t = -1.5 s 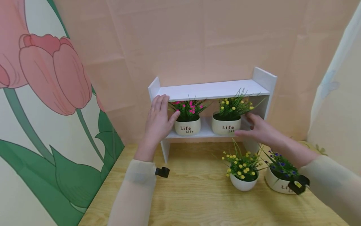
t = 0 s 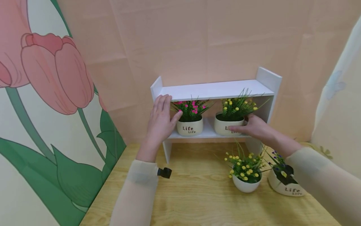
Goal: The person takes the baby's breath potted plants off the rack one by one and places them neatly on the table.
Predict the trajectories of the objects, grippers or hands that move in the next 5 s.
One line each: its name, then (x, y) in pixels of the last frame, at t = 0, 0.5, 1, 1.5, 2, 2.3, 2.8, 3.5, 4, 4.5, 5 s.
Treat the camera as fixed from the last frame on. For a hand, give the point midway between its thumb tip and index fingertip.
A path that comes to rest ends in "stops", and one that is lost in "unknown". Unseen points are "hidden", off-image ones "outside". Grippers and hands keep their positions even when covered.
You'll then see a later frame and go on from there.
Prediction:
yellow flowers in oval white Life pot: (230, 119) (230, 119) (230, 119) (230, 119) (230, 119) (230, 119) (230, 120) (232, 122) (230, 124) (221, 132) (206, 143)
right hand: (241, 118) (241, 118) (241, 119) (241, 126) (244, 129) (243, 129) (244, 129) (243, 132) (237, 127) (226, 132) (212, 142)

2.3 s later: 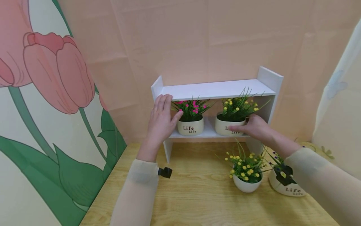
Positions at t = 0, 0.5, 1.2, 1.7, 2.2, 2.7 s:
yellow flowers in oval white Life pot: (231, 119) (231, 120) (233, 122) (230, 124) (221, 131) (206, 143)
right hand: (244, 129) (245, 129) (244, 132) (238, 126) (227, 132) (213, 142)

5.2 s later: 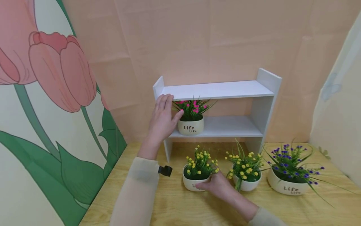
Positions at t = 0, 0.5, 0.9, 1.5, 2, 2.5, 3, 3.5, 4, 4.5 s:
right hand: (204, 174) (210, 177) (216, 187) (220, 187) (226, 162) (237, 126) (253, 105) (256, 100) (254, 105) (254, 106)

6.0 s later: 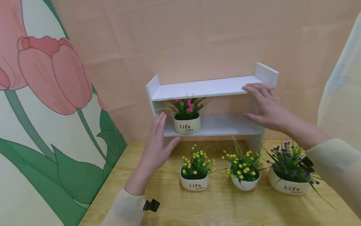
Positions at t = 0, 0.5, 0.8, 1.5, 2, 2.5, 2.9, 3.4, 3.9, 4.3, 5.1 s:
pink flowers in oval white Life pot: (187, 117) (187, 117) (187, 117) (187, 117) (187, 117) (187, 117) (187, 118) (187, 118) (187, 118) (187, 120) (186, 125)
left hand: (179, 125) (180, 128) (180, 125) (187, 117) (190, 116) (191, 116) (191, 117) (191, 117) (192, 118) (192, 120) (191, 127)

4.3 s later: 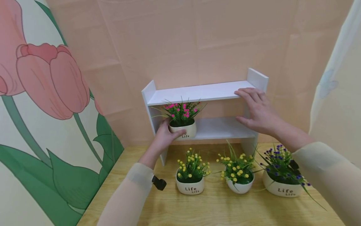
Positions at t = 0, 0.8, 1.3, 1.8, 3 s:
pink flowers in oval white Life pot: (182, 123) (181, 129) (177, 132) (169, 135) (149, 156)
left hand: (187, 123) (186, 130) (183, 134) (175, 139) (155, 157)

